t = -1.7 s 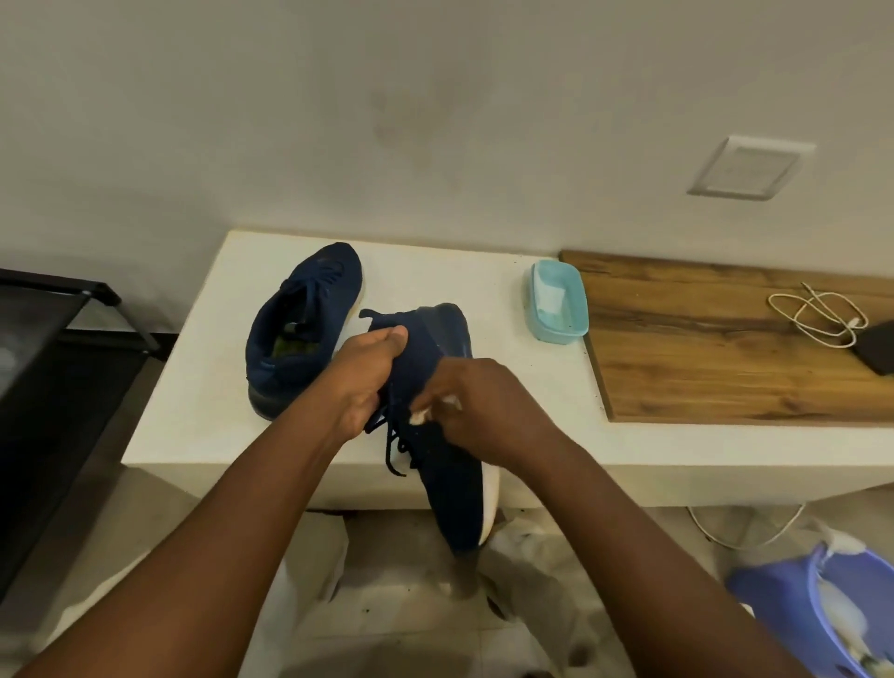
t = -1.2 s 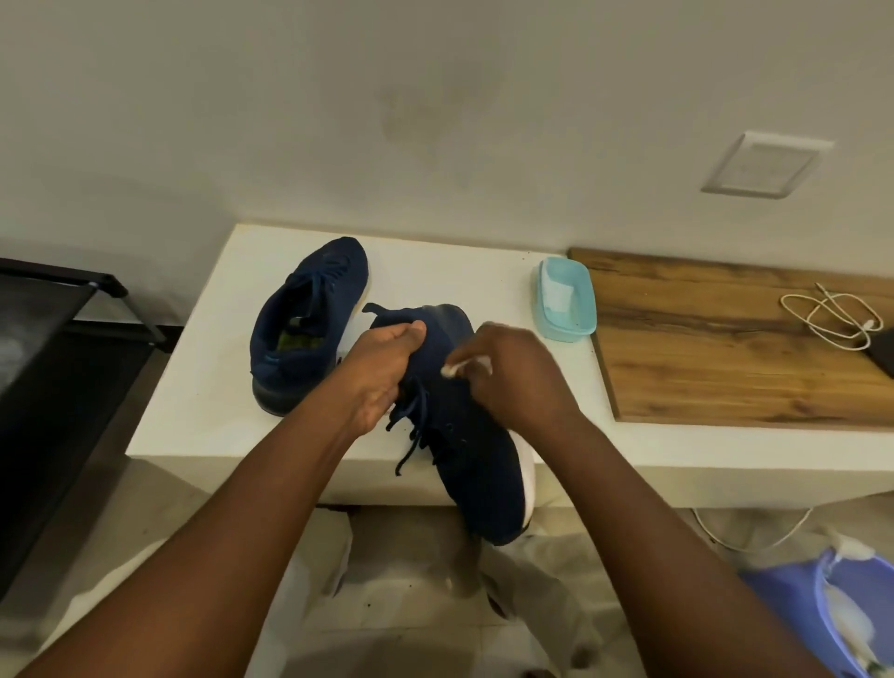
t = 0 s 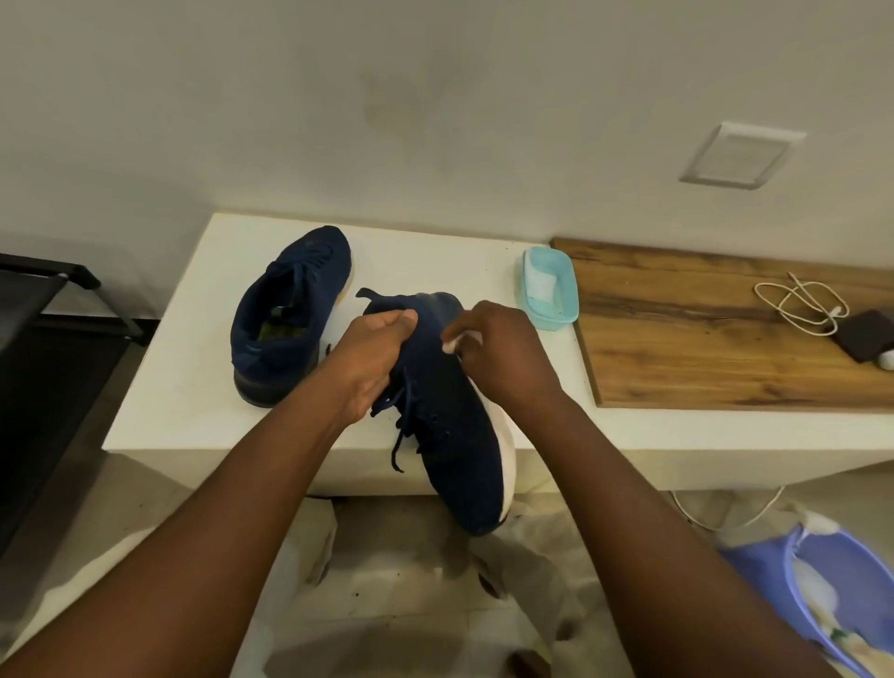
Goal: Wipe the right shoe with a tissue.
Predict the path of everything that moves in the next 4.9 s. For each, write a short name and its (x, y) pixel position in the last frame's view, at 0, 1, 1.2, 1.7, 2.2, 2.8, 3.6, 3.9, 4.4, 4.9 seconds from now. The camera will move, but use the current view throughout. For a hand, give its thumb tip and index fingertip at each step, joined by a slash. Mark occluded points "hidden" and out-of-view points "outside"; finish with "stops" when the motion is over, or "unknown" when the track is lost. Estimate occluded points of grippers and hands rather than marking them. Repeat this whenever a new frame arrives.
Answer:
navy blue sneaker: (447, 405) (446, 342) (454, 338) (439, 343) (443, 341) (427, 345) (425, 342) (424, 338) (426, 334) (434, 330)
white tissue: (458, 341) (475, 322) (482, 323) (460, 336) (505, 310) (486, 330) (459, 359) (443, 365) (486, 345) (506, 322)
left hand: (409, 313)/(427, 322) (427, 310)/(445, 324) (452, 312)/(467, 322) (434, 310)/(465, 325) (458, 330)/(484, 331) (445, 337)/(458, 337) (427, 314)/(459, 319) (406, 292)/(454, 310) (477, 361)/(456, 339) (448, 320)/(461, 323)
right hand: (463, 346)/(442, 342) (485, 330)/(480, 316) (478, 322)/(462, 325) (465, 349)/(450, 328) (512, 309)/(502, 297) (457, 349)/(443, 347) (447, 358)/(429, 349) (428, 361)/(414, 363) (484, 338)/(482, 333) (508, 315)/(503, 305)

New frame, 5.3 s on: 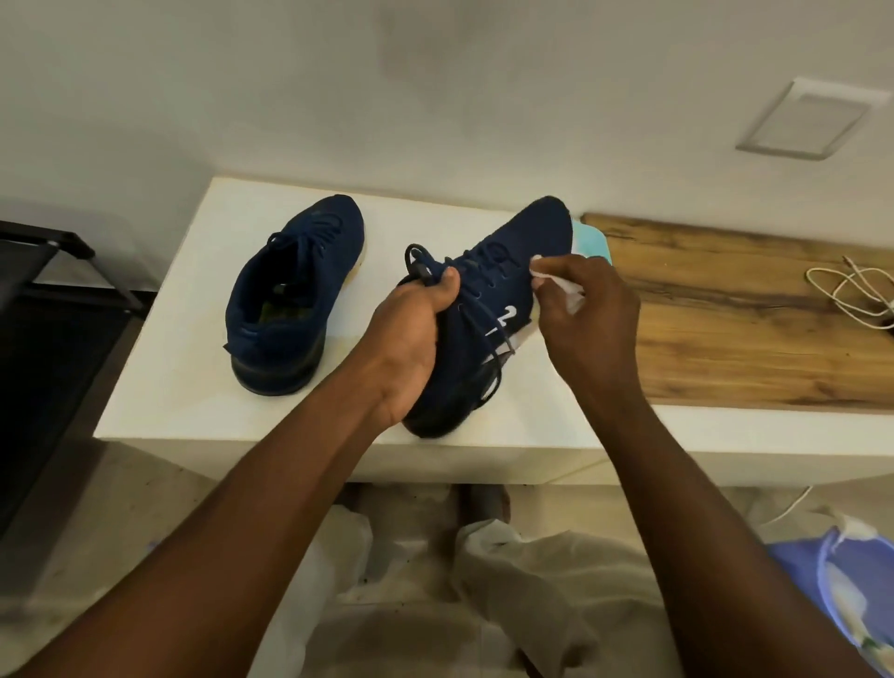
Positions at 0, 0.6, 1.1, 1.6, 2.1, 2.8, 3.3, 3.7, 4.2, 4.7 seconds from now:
navy blue sneaker: (478, 310) (469, 311) (459, 318) (462, 324) (458, 317) (439, 324) (434, 329) (437, 331) (444, 330) (450, 315)
white tissue: (555, 284) (481, 350) (507, 307) (491, 317) (471, 363) (457, 385) (477, 333) (455, 316) (491, 327) (474, 350)
left hand: (453, 276)/(472, 285) (418, 266)/(465, 278) (410, 265)/(454, 274) (449, 257)/(477, 274) (459, 279)/(468, 285) (438, 310)/(429, 296) (434, 310)/(420, 298) (437, 310)/(424, 298) (454, 309)/(440, 301) (437, 375)/(456, 351)
right hand: (542, 279)/(538, 258) (466, 350)/(450, 336) (504, 298)/(491, 282) (483, 321)/(463, 305) (457, 370)/(439, 360) (457, 397)/(431, 392) (478, 338)/(455, 332) (479, 333)/(455, 338) (490, 335)/(478, 323) (462, 354)/(442, 343)

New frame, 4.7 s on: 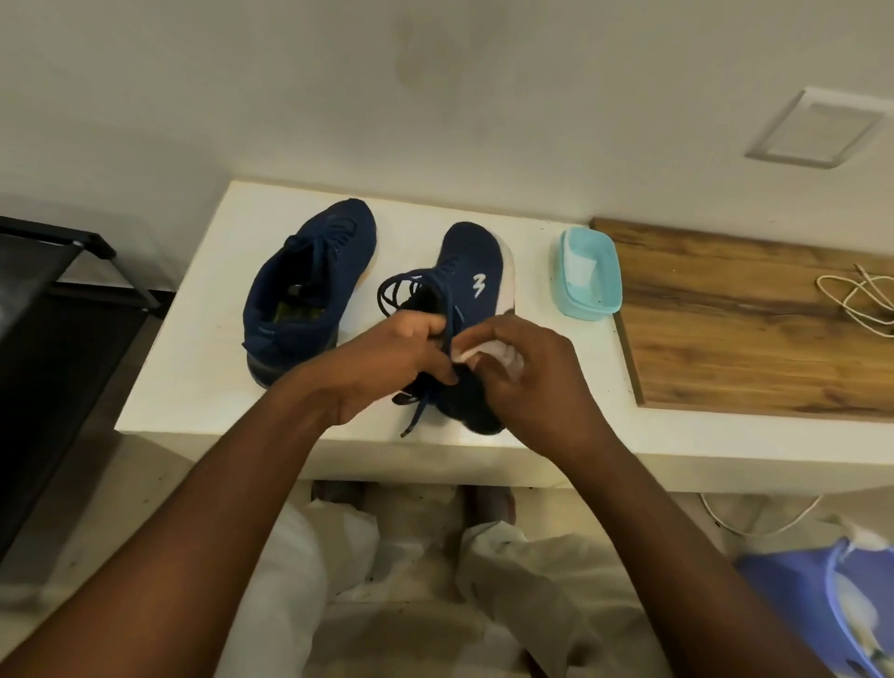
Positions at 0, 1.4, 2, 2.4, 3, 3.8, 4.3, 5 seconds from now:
navy blue sneaker: (461, 319) (492, 267) (489, 265) (486, 256) (483, 263) (484, 261) (507, 225) (497, 262)
white tissue: (485, 352) (575, 277) (525, 307) (496, 334) (572, 289) (590, 286) (562, 275) (555, 277)
left hand: (448, 376)/(467, 354) (511, 319)/(509, 257) (508, 325)/(503, 264) (477, 319)/(493, 256) (473, 293)/(492, 254) (510, 290)/(509, 238) (514, 238)/(519, 206) (479, 199)/(489, 183)
right hand: (473, 357)/(454, 345) (590, 275)/(587, 255) (523, 320)/(515, 292) (480, 336)/(478, 312) (578, 284)/(576, 268) (590, 280)/(596, 265) (545, 267)/(555, 243) (542, 277)/(549, 249)

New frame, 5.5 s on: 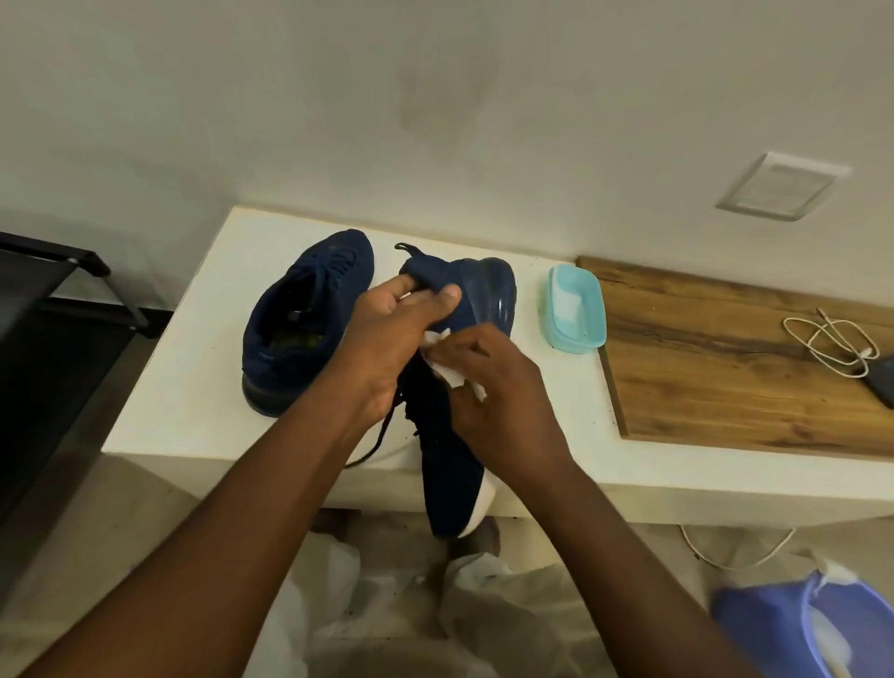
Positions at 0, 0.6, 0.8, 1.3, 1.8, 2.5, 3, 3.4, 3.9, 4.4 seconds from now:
navy blue sneaker: (451, 384) (461, 387) (457, 390) (464, 395) (467, 393) (475, 385) (488, 379) (488, 377) (491, 372) (495, 340)
white tissue: (446, 359) (496, 318) (467, 364) (492, 359) (495, 360) (518, 368) (509, 380) (475, 429) (479, 430) (488, 385)
left hand: (453, 291)/(454, 283) (458, 297)/(460, 283) (450, 296)/(451, 281) (449, 299)/(448, 284) (472, 336)/(445, 294) (496, 334)/(482, 285) (476, 366)/(488, 317) (469, 374)/(468, 309) (474, 348)/(471, 309) (410, 289)/(414, 270)
right hand: (452, 377)/(431, 341) (499, 324)/(486, 300) (461, 377)/(450, 354) (489, 366)/(475, 354) (489, 363)/(474, 346) (497, 352)/(495, 356) (497, 375)/(494, 369) (468, 425)/(462, 422) (472, 441)/(460, 428) (479, 383)/(471, 370)

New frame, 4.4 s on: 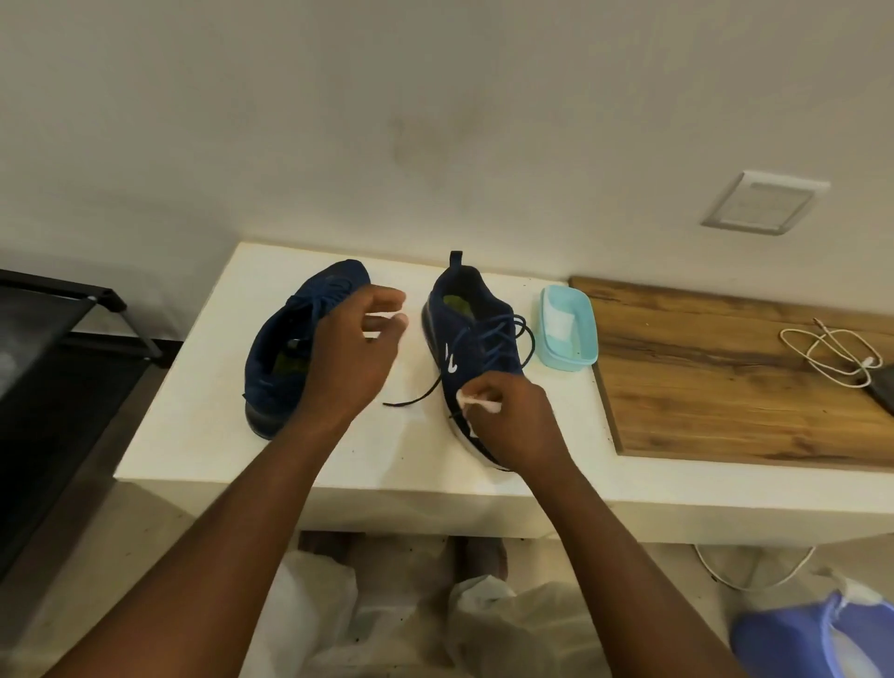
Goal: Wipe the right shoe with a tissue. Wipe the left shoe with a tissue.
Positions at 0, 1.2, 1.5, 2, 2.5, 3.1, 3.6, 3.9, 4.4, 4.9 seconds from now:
navy blue sneaker: (296, 345) (311, 348) (317, 348) (335, 361) (343, 394) stops
white tissue: (478, 404) (451, 374) (448, 382) (471, 360) (397, 311) (391, 359) (375, 387) (395, 353) (372, 383) (371, 378)
left hand: (399, 315)/(402, 297) (318, 289)/(316, 297) (315, 290)/(314, 299) (338, 335)/(337, 330) (359, 351)/(358, 365) (346, 359)/(337, 357) (340, 357)/(330, 357) stops
right hand: (469, 403)/(461, 390) (436, 360)/(443, 353) (436, 366)/(435, 363) (460, 343)/(467, 340) (404, 311)/(387, 300) (397, 359)/(373, 344) (378, 392)/(356, 375) (387, 352)/(382, 344) (372, 386)/(353, 367) (380, 381)/(357, 365)

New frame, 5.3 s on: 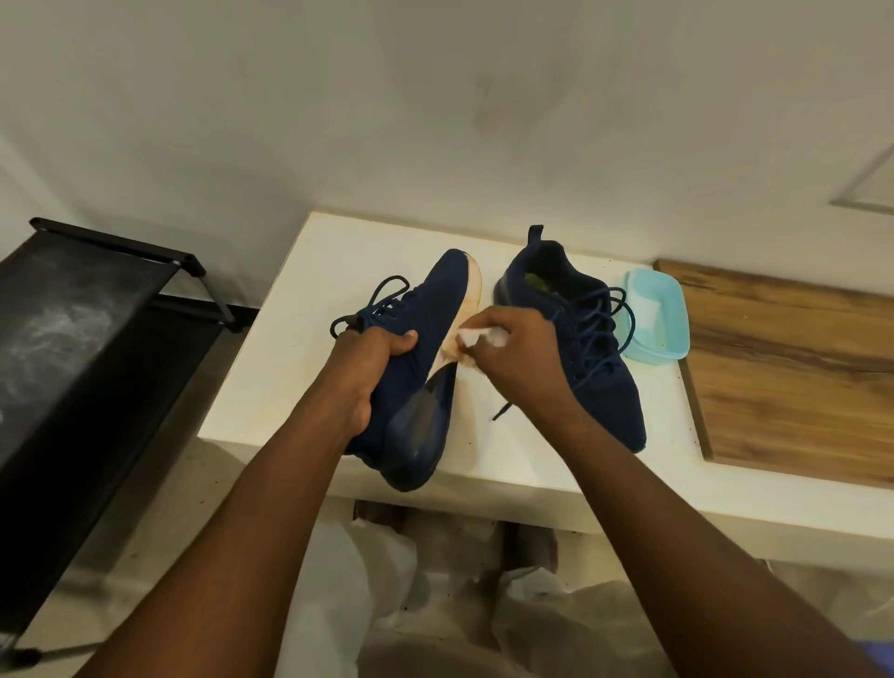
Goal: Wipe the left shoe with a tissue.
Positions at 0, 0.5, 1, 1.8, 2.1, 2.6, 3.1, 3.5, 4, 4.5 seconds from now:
navy blue sneaker: (415, 369) (411, 368) (412, 367) (416, 356) (423, 358) (424, 332) (413, 326) (412, 326) stops
white tissue: (478, 337) (443, 376) (447, 371) (444, 412) (471, 369) (473, 338) (465, 345) (478, 370) (468, 393) (459, 403)
left hand: (418, 338)/(407, 335) (417, 337)/(402, 339) (416, 337)/(405, 336) (419, 324)/(408, 326) (449, 344)/(414, 342) (439, 297)/(424, 311) (431, 294)/(411, 307) (430, 294)/(410, 306) (422, 295)/(400, 303) (418, 298)/(396, 309)
right hand: (465, 335)/(461, 330) (441, 372)/(426, 358) (442, 376)/(423, 364) (438, 404)/(420, 388) (466, 361)/(448, 351) (479, 336)/(458, 325) (469, 340)/(453, 327) (480, 363)/(462, 351) (465, 388)/(448, 377) (455, 399)/(436, 387)

